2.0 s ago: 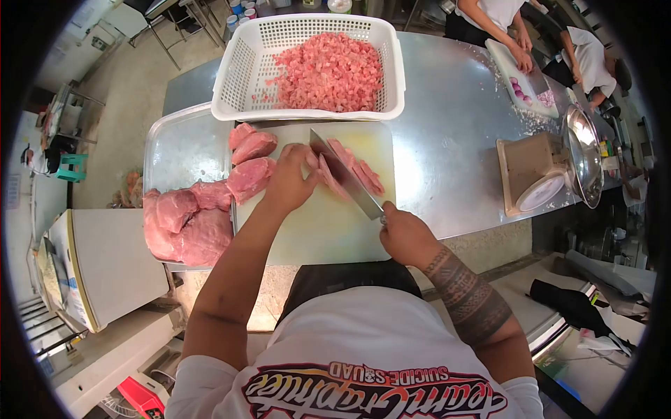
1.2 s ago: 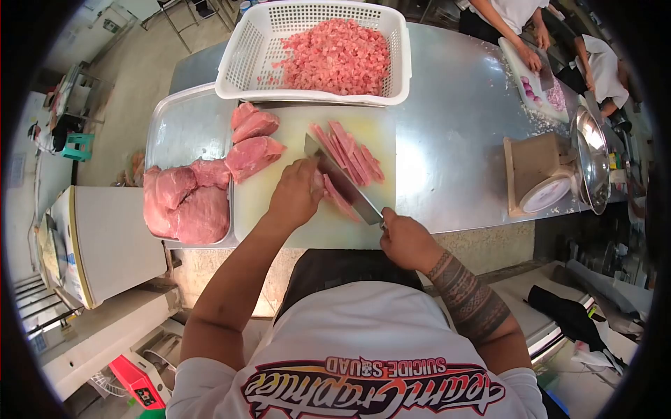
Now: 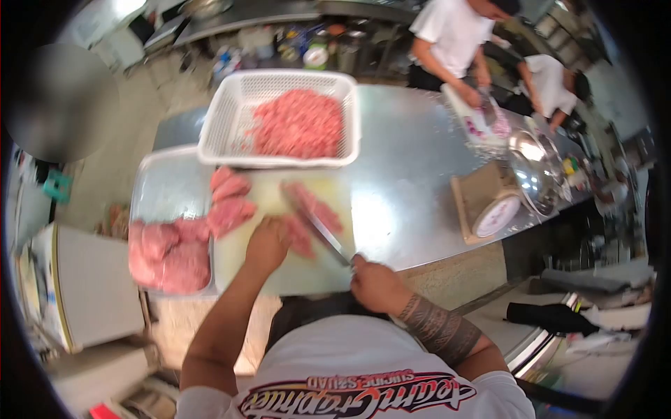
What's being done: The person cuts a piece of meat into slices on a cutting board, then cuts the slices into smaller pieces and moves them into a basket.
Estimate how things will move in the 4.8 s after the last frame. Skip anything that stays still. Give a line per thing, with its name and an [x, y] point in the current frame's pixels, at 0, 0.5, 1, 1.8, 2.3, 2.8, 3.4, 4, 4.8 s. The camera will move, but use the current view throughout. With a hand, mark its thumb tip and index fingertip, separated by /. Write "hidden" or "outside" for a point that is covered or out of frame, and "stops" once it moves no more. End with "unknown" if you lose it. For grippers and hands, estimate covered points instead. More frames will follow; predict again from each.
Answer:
steel cleaver with wooden handle: [317, 224] [309, 228] [292, 225] [300, 225] [305, 234] [308, 239] [307, 234] [305, 231] [281, 221]
left hand: [288, 238]/[282, 222] [293, 243]/[287, 226] [293, 242]/[287, 225] [294, 244]/[289, 208] [291, 246]/[294, 208] [295, 244]/[296, 206] [292, 244]/[294, 209] [291, 242]/[284, 230] [289, 243]/[284, 234]
right hand: [357, 280]/[360, 268] [345, 275]/[347, 266] [324, 272]/[323, 263] [327, 263]/[325, 245] [579, 325]/[575, 321] [600, 361]/[605, 359] [347, 279]/[340, 256] [350, 283]/[353, 275] [322, 266]/[323, 257]

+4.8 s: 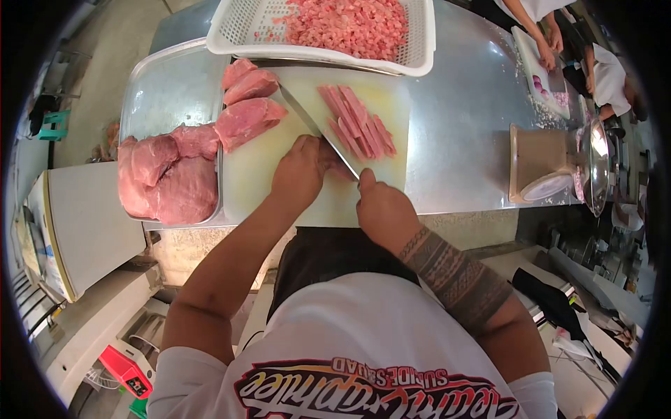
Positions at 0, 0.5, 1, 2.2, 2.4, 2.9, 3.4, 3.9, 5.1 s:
steel cleaver with wooden handle: [319, 134] [354, 176] [323, 144] [421, 157] [422, 157] [424, 171] [408, 144] [420, 143] [386, 146]
portion of raw pink pork: [333, 162] [335, 163] [336, 154] [364, 142] [365, 142] [375, 143] [347, 153] [372, 156] [356, 158]
left hand: [326, 163]/[320, 151] [326, 163]/[321, 152] [323, 161]/[317, 154] [359, 169]/[356, 139] [336, 147]/[373, 116] [361, 164]/[387, 121] [385, 176]/[387, 137] [369, 106]/[370, 112] [360, 158]/[329, 123]
right hand: [367, 199]/[369, 188] [406, 249]/[410, 239] [369, 208]/[372, 197] [400, 223]/[409, 221] [397, 227]/[408, 224] [394, 234]/[403, 235] [404, 216]/[413, 212] [423, 208]/[428, 204] [410, 222]/[416, 212]

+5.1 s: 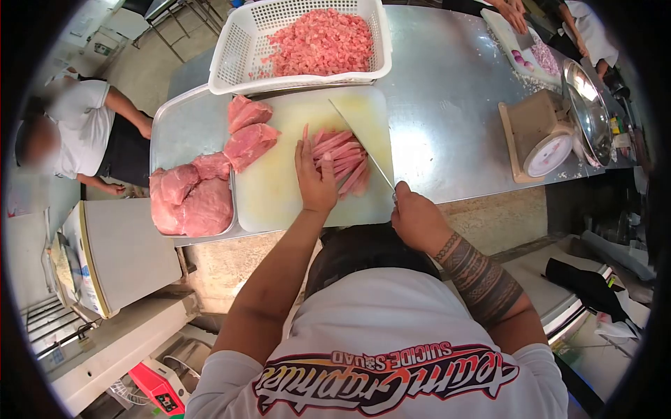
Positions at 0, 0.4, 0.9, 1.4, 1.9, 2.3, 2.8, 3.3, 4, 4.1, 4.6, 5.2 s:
steel cleaver with wooden handle: [363, 145] [367, 143] [356, 145] [377, 134] [374, 130] [376, 133] [379, 136] [381, 143] [356, 130] [358, 131] [370, 148] [349, 139]
left hand: [339, 157]/[311, 134] [358, 178]/[315, 128] [356, 185]/[324, 132] [357, 184]/[326, 141] [361, 169]/[323, 122] [365, 163]/[336, 123] [367, 152]/[332, 122] [352, 142]/[341, 129] [350, 140]/[342, 130] [349, 141]/[341, 129] [347, 147]/[338, 132] [353, 170]/[327, 130]
right hand: [399, 210]/[404, 200] [402, 204]/[407, 196] [396, 207]/[401, 197] [406, 193]/[411, 183] [410, 187]/[416, 177] [408, 193]/[414, 183] [408, 192]/[417, 187] [417, 199]/[426, 193] [387, 183]/[395, 177] [393, 181]/[401, 176] [407, 203]/[416, 198] [395, 198]/[396, 190]

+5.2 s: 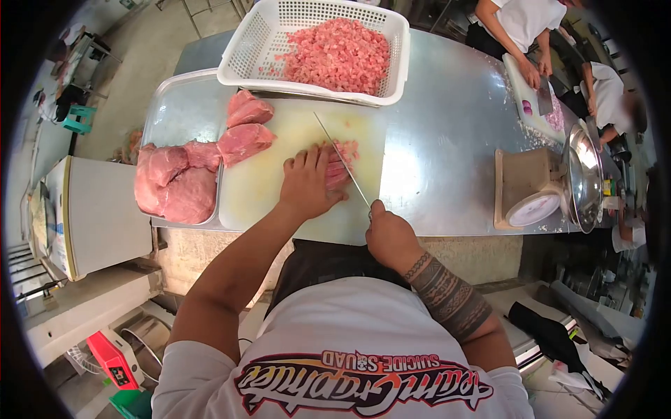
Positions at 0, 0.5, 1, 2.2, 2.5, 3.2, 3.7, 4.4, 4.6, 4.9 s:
steel cleaver with wooden handle: [343, 159] [359, 158] [344, 158] [352, 178] [317, 135] [325, 144] [323, 153] [311, 145] [320, 146] [328, 172]
left hand: [340, 190]/[324, 146] [338, 171]/[321, 145] [339, 169]/[326, 150] [335, 170]/[322, 151] [329, 167]/[320, 154] [319, 164]/[316, 152] [315, 167]/[315, 156] [314, 165]/[311, 154] [312, 164]/[308, 153] [307, 169]/[306, 156]
right hand: [375, 226]/[378, 218] [388, 220]/[396, 212] [380, 221]/[384, 209] [394, 247]/[398, 236] [353, 188]/[358, 171] [359, 199]/[364, 187] [357, 216]/[362, 205] [341, 207]/[347, 190] [350, 201]/[355, 186] [364, 245]/[369, 230]

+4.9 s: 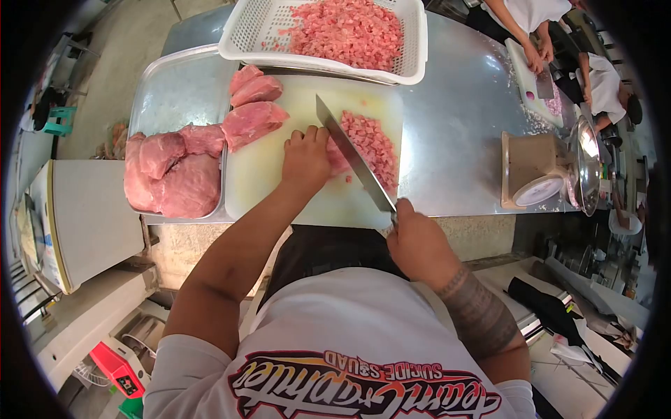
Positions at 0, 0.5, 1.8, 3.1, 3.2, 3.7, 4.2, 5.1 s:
steel cleaver with wooden handle: [354, 154] [337, 132] [321, 129] [313, 130] [312, 124] [312, 128] [321, 164] [304, 117]
left hand: [324, 150]/[322, 136] [315, 151]/[315, 140] [317, 159]/[315, 139] [313, 156]/[312, 143] [312, 155]/[310, 143] [311, 153]/[313, 142] [305, 156]/[310, 143] [302, 152]/[306, 150]
right hand: [396, 230]/[400, 214] [378, 201]/[379, 184] [355, 194]/[360, 177] [347, 195]/[349, 182] [347, 190]/[349, 175] [338, 198]/[347, 182] [345, 241]/[353, 224] [325, 183]/[333, 172]

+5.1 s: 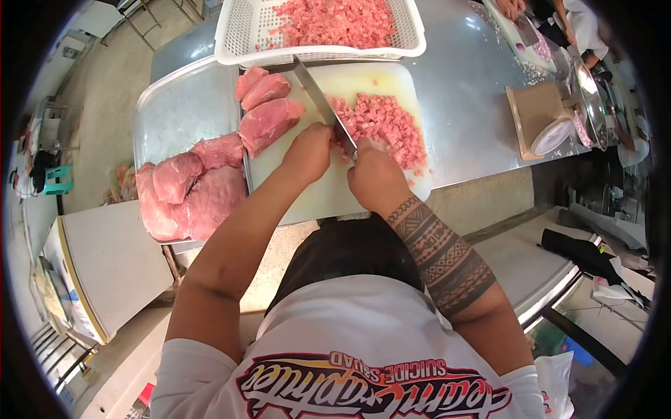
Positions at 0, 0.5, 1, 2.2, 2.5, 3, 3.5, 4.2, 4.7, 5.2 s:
steel cleaver with wooden handle: [323, 106] [317, 106] [386, 103] [355, 101] [383, 103] [356, 81] [396, 117] [402, 155] [447, 121] [409, 157]
portion of raw pink pork: [375, 130] [377, 129] [383, 140] [375, 131] [374, 136] [401, 135] [377, 141] [399, 121] [384, 134] [376, 129]
left hand: [326, 142]/[330, 139] [329, 151]/[332, 150] [351, 121]/[352, 113] [344, 136]/[346, 124] [338, 99]/[322, 80] [423, 168]/[395, 123] [429, 159]/[408, 119] [435, 162]/[438, 115] [405, 205]/[383, 152] [424, 160]/[405, 126]
right hand: [359, 167]/[364, 154] [353, 175]/[357, 163] [427, 174]/[431, 163] [395, 154]/[399, 144] [434, 162]/[435, 150] [411, 149]/[406, 134] [449, 174]/[444, 166] [472, 158]/[470, 155] [485, 164]/[481, 161] [428, 189]/[425, 194]

